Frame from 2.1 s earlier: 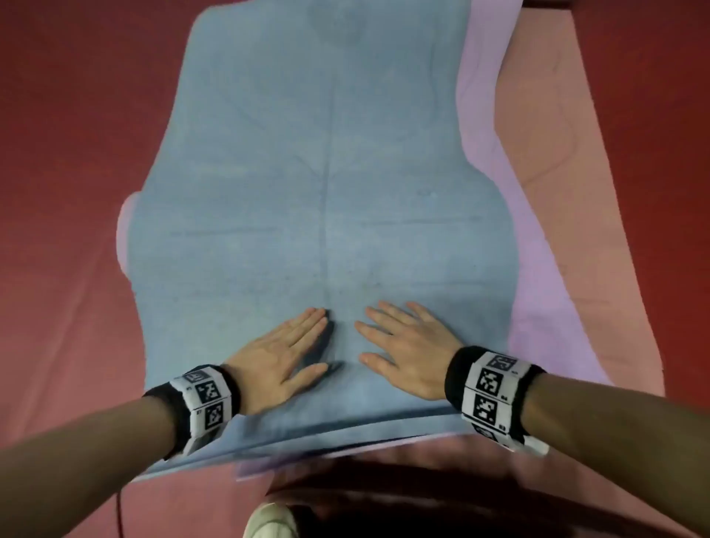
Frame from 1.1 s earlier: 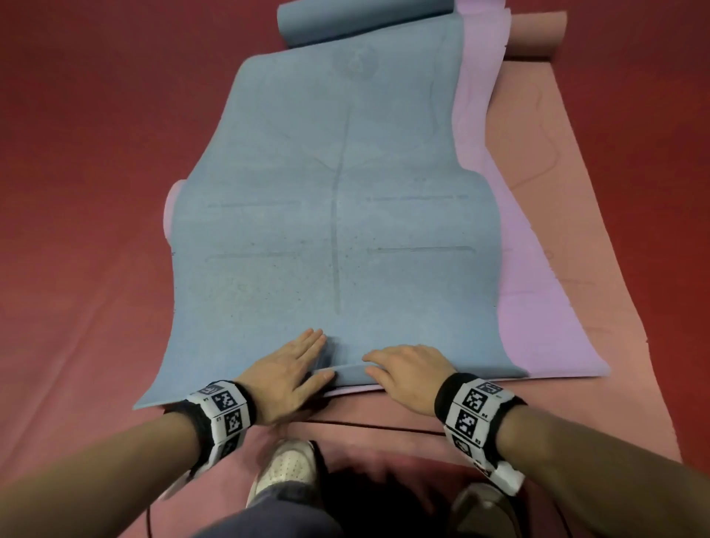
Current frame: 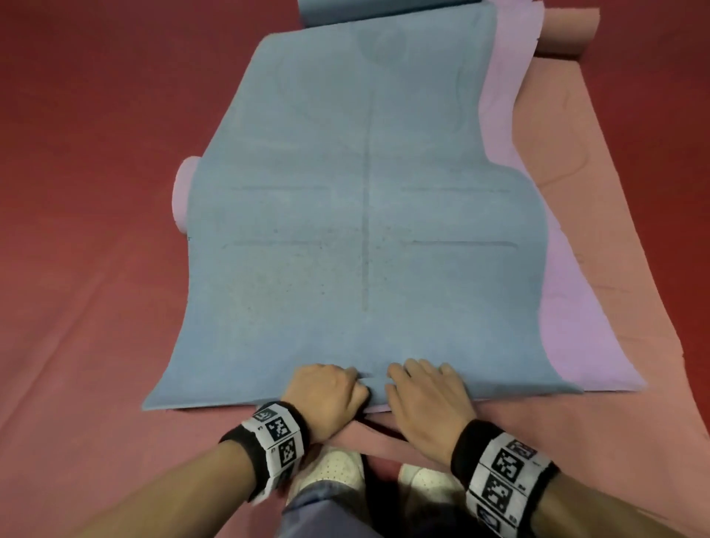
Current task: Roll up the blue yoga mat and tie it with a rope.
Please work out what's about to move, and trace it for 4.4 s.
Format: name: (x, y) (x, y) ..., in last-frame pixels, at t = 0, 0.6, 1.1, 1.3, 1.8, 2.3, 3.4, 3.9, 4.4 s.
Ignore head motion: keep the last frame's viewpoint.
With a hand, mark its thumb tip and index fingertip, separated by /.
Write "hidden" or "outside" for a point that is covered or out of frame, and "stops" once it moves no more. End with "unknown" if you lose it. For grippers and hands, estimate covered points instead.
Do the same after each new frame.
blue yoga mat: (366, 205) (383, 226) (383, 252) (387, 259) (385, 256) (386, 249) (388, 248) (387, 244) (386, 240)
left hand: (368, 383)/(352, 381) (385, 421)/(352, 435) (389, 463)/(378, 439) (401, 496)/(376, 458) (392, 466)/(370, 451) (390, 445)/(377, 429) (380, 427)/(375, 410) (377, 435)/(378, 394) (380, 416)/(372, 378)
right hand: (393, 387)/(396, 393) (417, 453)/(442, 472) (392, 443)/(407, 441) (390, 449)/(404, 436) (400, 481)/(413, 468) (397, 457)/(402, 433) (415, 464)/(418, 440) (395, 413)/(395, 396) (400, 422)/(390, 382)

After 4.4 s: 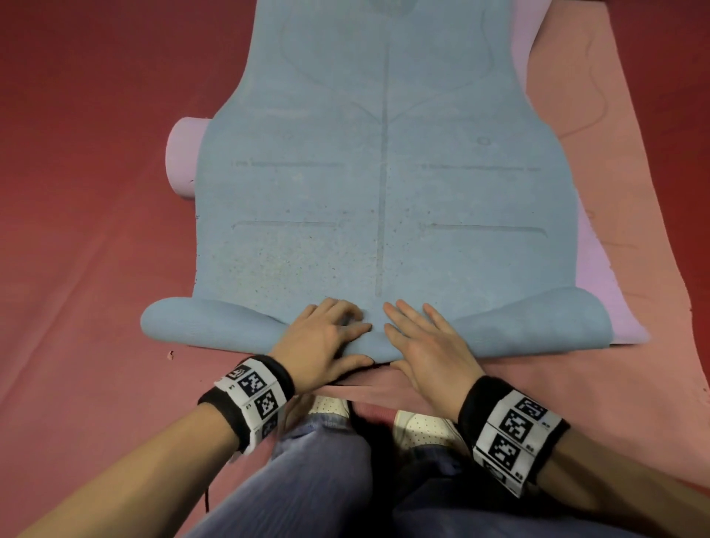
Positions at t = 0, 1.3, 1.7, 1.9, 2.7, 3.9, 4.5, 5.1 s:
blue yoga mat: (383, 189) (379, 169) (382, 171) (381, 163) (382, 165) (383, 171) (383, 179) (387, 220)
left hand: (374, 359)/(368, 328) (353, 380)/(370, 296) (371, 358)/(368, 294) (368, 359)/(366, 291) (382, 302)/(372, 268) (352, 319)/(366, 265) (353, 352)/(366, 316) (375, 428)/(386, 362)
right hand: (395, 368)/(386, 331) (395, 356)/(389, 309) (394, 350)/(393, 306) (389, 344)/(392, 299) (387, 311)/(393, 280) (400, 312)/(389, 262) (421, 373)/(404, 327) (383, 418)/(408, 378)

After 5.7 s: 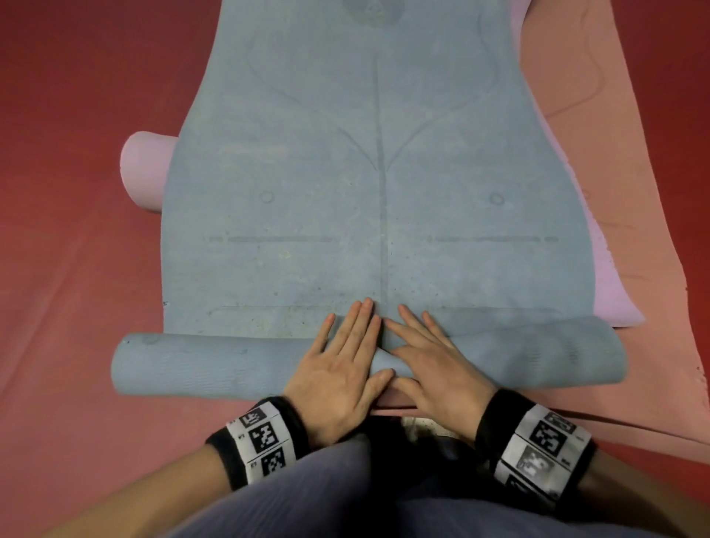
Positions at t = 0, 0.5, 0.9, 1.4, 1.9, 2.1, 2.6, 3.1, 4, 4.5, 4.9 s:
blue yoga mat: (380, 211) (380, 203) (379, 190) (379, 166) (381, 159) (380, 156) (380, 165) (381, 236) (378, 231) (376, 224) (380, 209)
left hand: (387, 368)/(372, 321) (384, 341)/(368, 297) (368, 395)/(365, 318) (371, 337)/(366, 256) (373, 317)/(367, 258) (366, 284)/(366, 248) (350, 332)/(357, 271) (368, 428)/(371, 375) (397, 387)/(377, 333) (385, 332)/(374, 287) (377, 349)/(362, 299)
right hand: (386, 371)/(383, 347) (385, 373)/(399, 333) (387, 318)/(390, 276) (404, 339)/(405, 287) (398, 308)/(398, 260) (391, 287)/(395, 245) (412, 300)/(399, 285) (456, 449)/(439, 408) (401, 395)/(406, 357) (383, 389)/(406, 326) (392, 331)/(397, 277)

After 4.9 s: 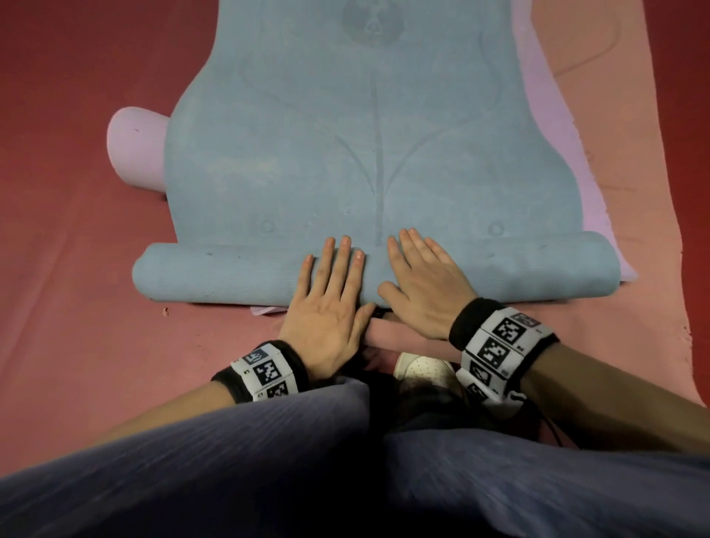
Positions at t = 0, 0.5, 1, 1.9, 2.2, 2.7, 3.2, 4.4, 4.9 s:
blue yoga mat: (375, 164) (372, 135) (368, 115) (371, 212) (374, 204) (374, 192) (374, 182) (371, 142) (374, 118)
left hand: (370, 303)/(357, 256) (370, 249)/(356, 205) (357, 264)/(365, 176) (354, 381)/(363, 326) (357, 374)/(373, 306) (368, 349)/(373, 305) (374, 319)/(368, 271) (371, 267)/(366, 226) (373, 221)/(364, 185)
right hand: (385, 284)/(392, 235) (387, 284)/(398, 229) (410, 258)/(402, 178) (417, 362)/(404, 330) (394, 396)/(401, 313) (392, 384)/(398, 287) (391, 373)/(408, 290) (379, 263)/(400, 212) (398, 291)/(402, 221)

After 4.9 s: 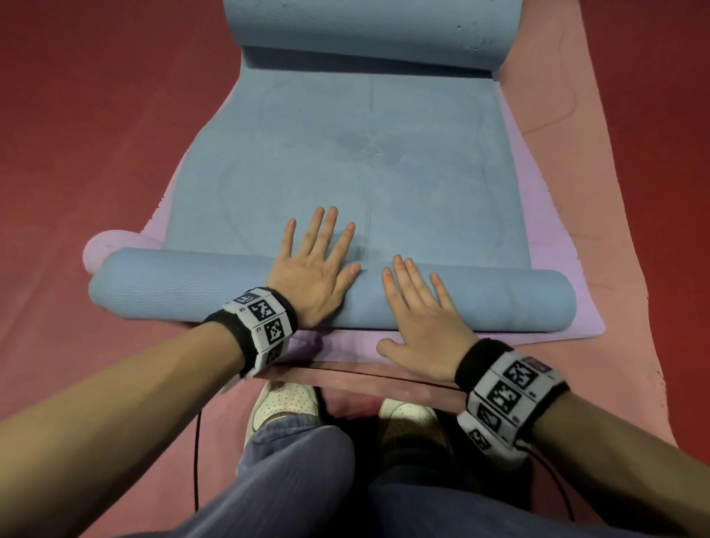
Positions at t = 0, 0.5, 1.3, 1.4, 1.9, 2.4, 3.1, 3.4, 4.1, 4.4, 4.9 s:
blue yoga mat: (358, 172) (363, 162) (362, 244) (363, 244) (370, 228) (370, 213) (368, 190) (371, 179) (379, 181) (391, 220) (400, 244)
left hand: (357, 267)/(349, 231) (321, 306)/(354, 228) (348, 418)/(363, 331) (348, 425)/(367, 323) (364, 374)/(363, 328) (360, 317)/(360, 271) (361, 302)/(351, 257) (361, 286)/(352, 238) (340, 327)/(351, 245) (335, 359)/(357, 256) (361, 426)/(380, 323)
right hand: (381, 337)/(385, 267) (400, 300)/(381, 238) (411, 450)/(402, 363) (402, 433)/(400, 349) (395, 395)/(386, 301) (384, 400)/(394, 307) (384, 336)/(390, 271) (389, 323)/(393, 254) (406, 320)/(394, 240) (455, 388)/(445, 271) (401, 432)/(413, 321)

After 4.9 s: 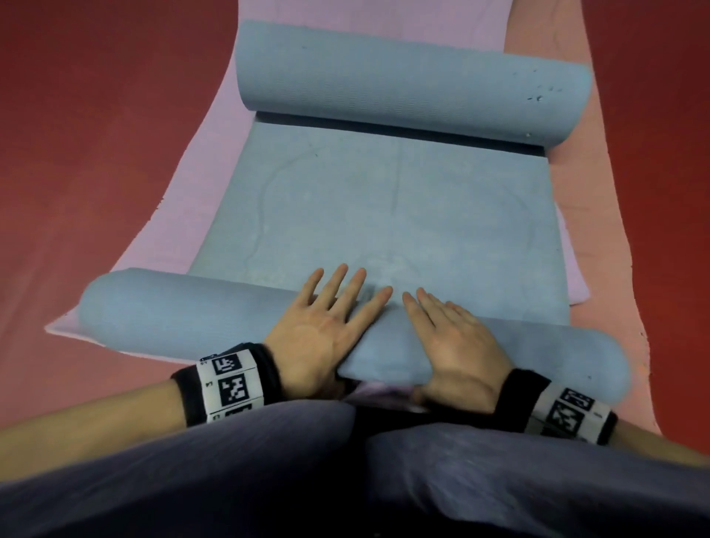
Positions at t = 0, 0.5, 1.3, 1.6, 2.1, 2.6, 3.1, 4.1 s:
blue yoga mat: (390, 216) (391, 204) (390, 186) (390, 181) (392, 168) (400, 184) (408, 233) (406, 201)
left hand: (356, 389)/(372, 293) (370, 372)/(371, 279) (364, 345)/(369, 258) (363, 316)/(374, 226) (349, 305)/(358, 211) (352, 306)/(365, 213) (368, 344)/(382, 267) (370, 312)/(394, 214)
right hand: (394, 393)/(404, 290) (400, 361)/(404, 258) (405, 332)/(409, 244) (405, 340)/(413, 253) (432, 293)/(415, 204) (426, 298)/(415, 240) (428, 358)/(435, 268) (420, 325)/(434, 232)

